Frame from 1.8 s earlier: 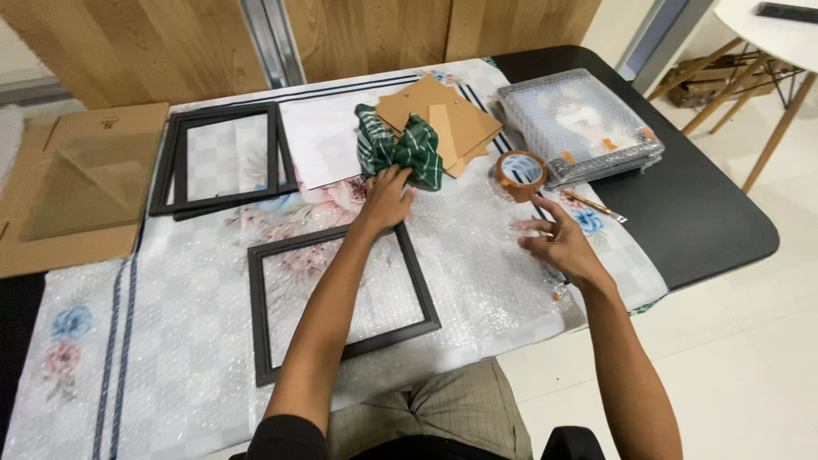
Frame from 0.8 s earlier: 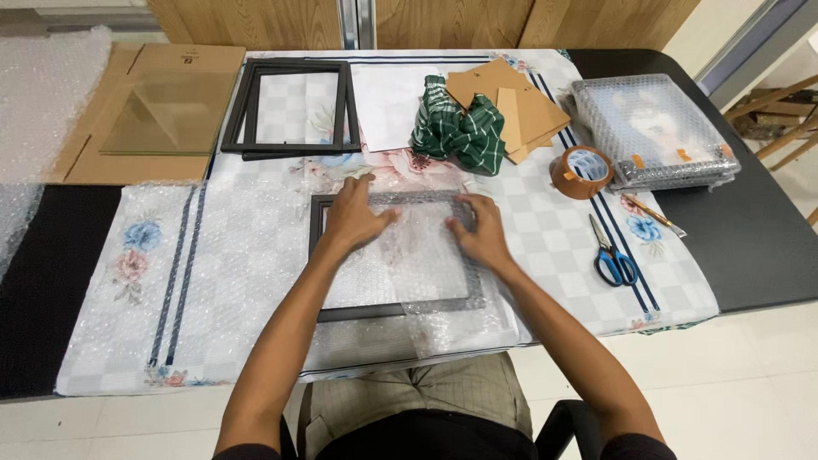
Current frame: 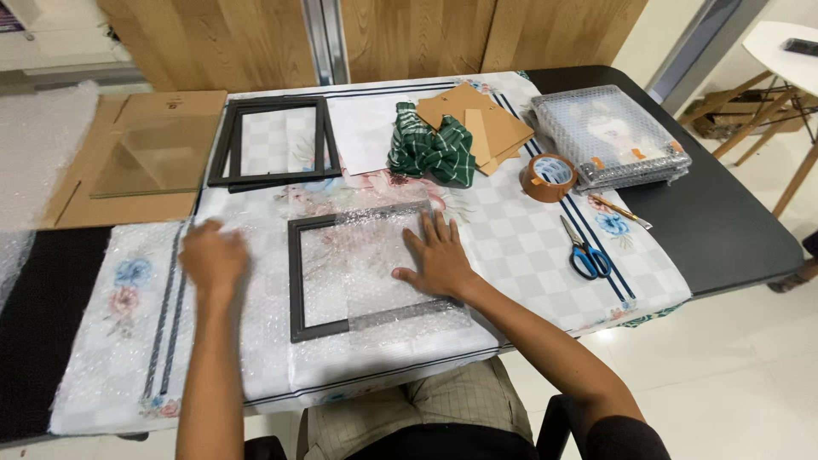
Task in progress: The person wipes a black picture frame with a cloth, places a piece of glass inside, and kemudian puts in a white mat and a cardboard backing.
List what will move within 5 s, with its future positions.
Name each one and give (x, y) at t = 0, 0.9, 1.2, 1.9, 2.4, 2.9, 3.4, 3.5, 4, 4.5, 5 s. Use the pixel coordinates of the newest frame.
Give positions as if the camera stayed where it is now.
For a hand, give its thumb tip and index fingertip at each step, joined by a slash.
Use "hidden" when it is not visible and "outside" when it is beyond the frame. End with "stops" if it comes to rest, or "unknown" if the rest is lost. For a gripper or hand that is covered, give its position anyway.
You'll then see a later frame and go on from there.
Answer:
clear bubble wrap sheet: (339, 279) (331, 273) (357, 264) (379, 258) (383, 256) (320, 278) (371, 266) (373, 264) (411, 264) (399, 264) (399, 264)
left hand: (240, 237)/(222, 228) (278, 254)/(266, 215) (441, 274)/(435, 260) (415, 268)/(402, 247) (333, 216)/(329, 213) (231, 236)/(200, 233) (303, 255)/(283, 250) (304, 254)/(286, 249) (344, 241)/(329, 238) (339, 240)/(327, 238) (322, 243)/(310, 242)
right hand: (390, 274)/(402, 233) (306, 206)/(302, 211) (379, 221)/(378, 209) (446, 210)/(432, 193) (431, 239)/(438, 232) (419, 244)/(420, 238) (556, 192)/(538, 207) (533, 207)/(534, 211) (607, 209)/(614, 189) (469, 240)/(480, 231) (459, 241)/(465, 230)

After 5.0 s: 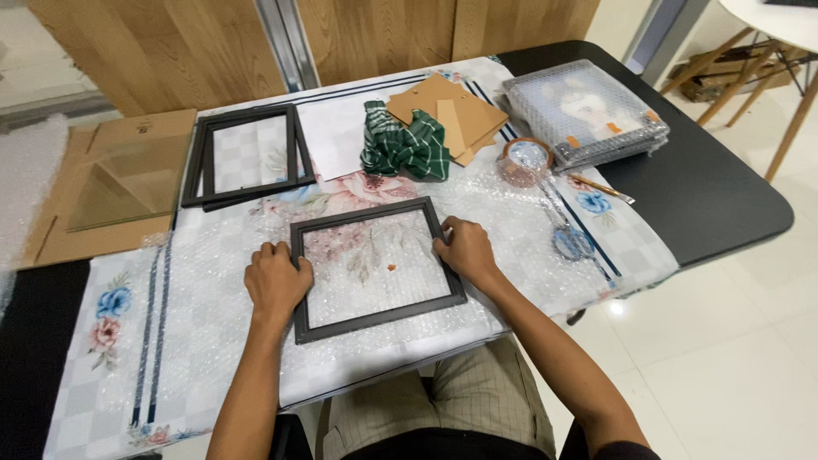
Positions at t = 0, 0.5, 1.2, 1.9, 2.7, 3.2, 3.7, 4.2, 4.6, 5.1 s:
clear bubble wrap sheet: (371, 275) (371, 275) (374, 277) (371, 278) (373, 269) (376, 265) (371, 271) (377, 269) (378, 265) (332, 286)
left hand: (300, 260)/(288, 260) (390, 264)/(391, 256) (478, 245)/(481, 242) (496, 239)/(498, 232) (547, 226)/(560, 220) (563, 205)/(571, 210) (542, 189)/(545, 192) (524, 186)/(532, 185) (411, 203)/(411, 204) (314, 246)/(318, 240)
right hand: (438, 243)/(444, 231) (438, 240)/(444, 229) (551, 238)/(579, 226) (556, 236)/(576, 211) (588, 211)/(589, 220) (584, 227)/(587, 227) (558, 218)/(565, 187) (590, 201)/(587, 195) (476, 225)/(470, 213) (405, 274)/(399, 251)

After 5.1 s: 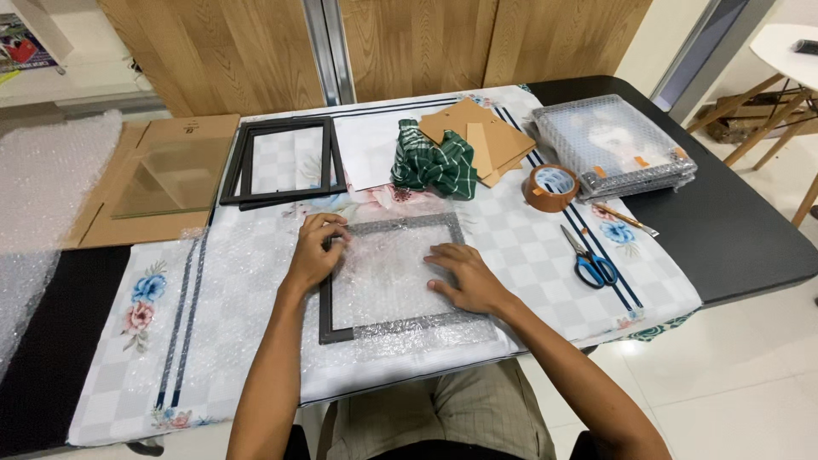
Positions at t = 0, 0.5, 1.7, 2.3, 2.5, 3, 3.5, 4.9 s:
clear bubble wrap sheet: (358, 287) (355, 294) (360, 299) (352, 292) (349, 295) (387, 269) (403, 280) (390, 262)
left hand: (343, 248)/(347, 243) (355, 255)/(349, 229) (321, 279)/(316, 274) (165, 321)/(148, 322) (181, 293)/(176, 296) (304, 245)/(299, 239) (364, 267)/(360, 252) (306, 254)/(307, 253)
right hand: (428, 283)/(424, 261) (419, 285)/(417, 263) (360, 312)/(351, 275) (255, 293)/(246, 280) (228, 268)/(233, 255) (386, 243)/(378, 216) (446, 263)/(452, 229) (437, 194)/(433, 199)

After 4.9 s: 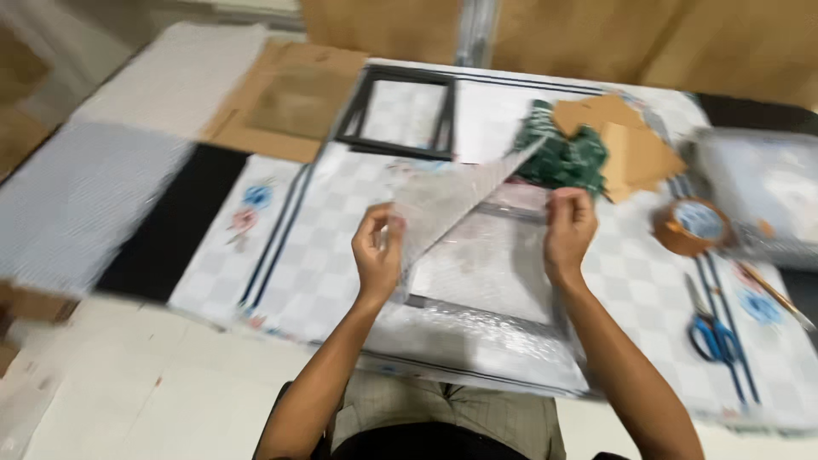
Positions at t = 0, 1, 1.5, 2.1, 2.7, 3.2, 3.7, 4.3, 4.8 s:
clear bubble wrap sheet: (473, 249) (432, 266) (423, 271) (419, 264) (476, 270) stops
left hand: (401, 219)/(402, 218) (380, 251)/(374, 244) (432, 239)/(434, 231) (435, 242)/(436, 235) (601, 300)/(607, 282) (495, 227)/(496, 212) (340, 184)/(341, 181) (308, 178)/(306, 167) (270, 144)/(272, 152)
right hand: (554, 197)/(547, 201) (405, 234)/(400, 214) (495, 307)/(496, 294) (511, 292)/(514, 292) (729, 355)/(736, 345) (500, 221)/(498, 210) (335, 151)/(332, 147) (310, 158)/(307, 145) (293, 150)/(285, 137)

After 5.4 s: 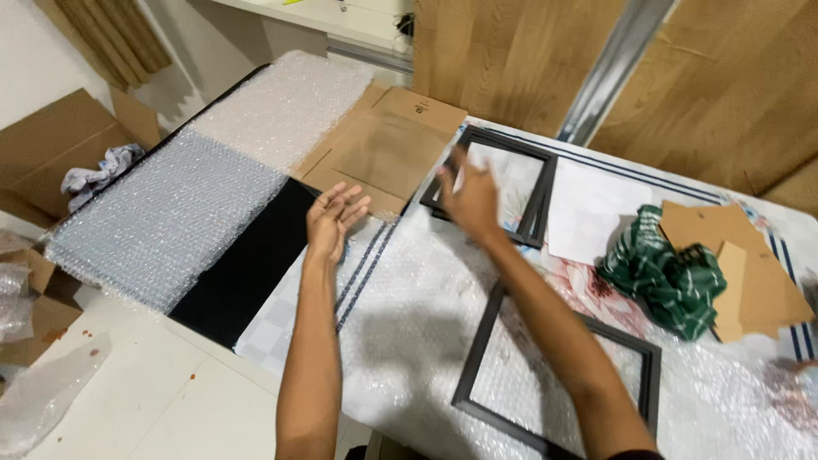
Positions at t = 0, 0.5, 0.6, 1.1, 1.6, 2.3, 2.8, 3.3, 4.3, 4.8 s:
clear glass pane: (399, 172) (560, 316) (576, 334) (568, 364) (566, 364) (568, 365) (658, 385) (599, 291) (573, 309) (580, 298)
green plaid cloth: (661, 275) (661, 275) (661, 275) (661, 275) (661, 275) (661, 275) (661, 275) (658, 264) (580, 298) (709, 304)
left hand: (343, 200)/(346, 186) (513, 290)/(528, 282) (528, 289)/(535, 286) (515, 294)/(523, 290) (514, 295)/(522, 293) (527, 292)/(524, 276) (623, 343)/(634, 332) (537, 274)/(559, 276) (511, 276)/(539, 275) (510, 272)/(548, 279)
right hand: (440, 175)/(453, 150) (658, 309)/(648, 293) (680, 348)/(671, 332) (664, 397)/(654, 386) (654, 392)/(643, 379) (679, 398)/(676, 374) outside (716, 288)/(713, 272) (555, 336)/(558, 297) (659, 337)/(683, 298)

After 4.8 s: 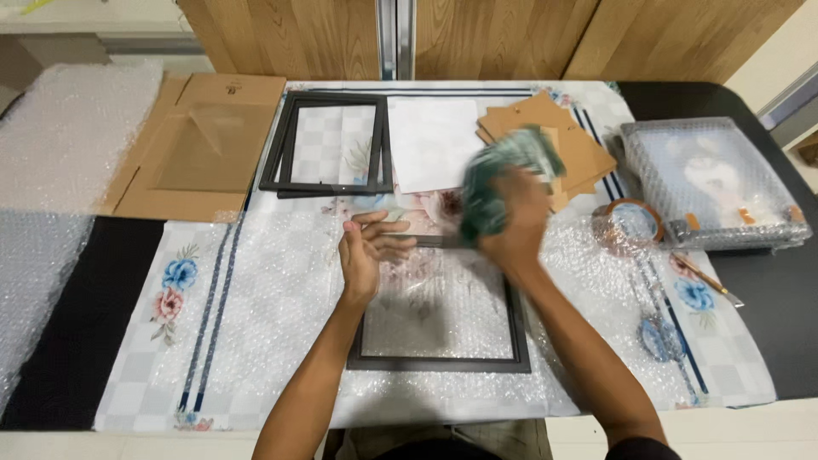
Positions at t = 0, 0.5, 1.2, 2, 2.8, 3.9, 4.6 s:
clear glass pane: (428, 217) (462, 185) (443, 231) (421, 227) (422, 227) (439, 242) (427, 249)
green plaid cloth: (505, 181) (530, 200) (421, 207) (424, 234) (478, 236) (444, 236) (423, 249)
left hand: (341, 220)/(384, 212) (437, 270)/(406, 189) (383, 235)/(414, 200) (330, 222)/(380, 193) (347, 228)/(367, 196) (333, 243)/(398, 195) (324, 246)/(408, 205)
right hand: (470, 226)/(482, 185) (513, 199)/(533, 175) (403, 245)/(407, 189) (417, 262)/(415, 230) (498, 228)/(493, 225) (425, 256)/(422, 231) (414, 279)/(401, 247)

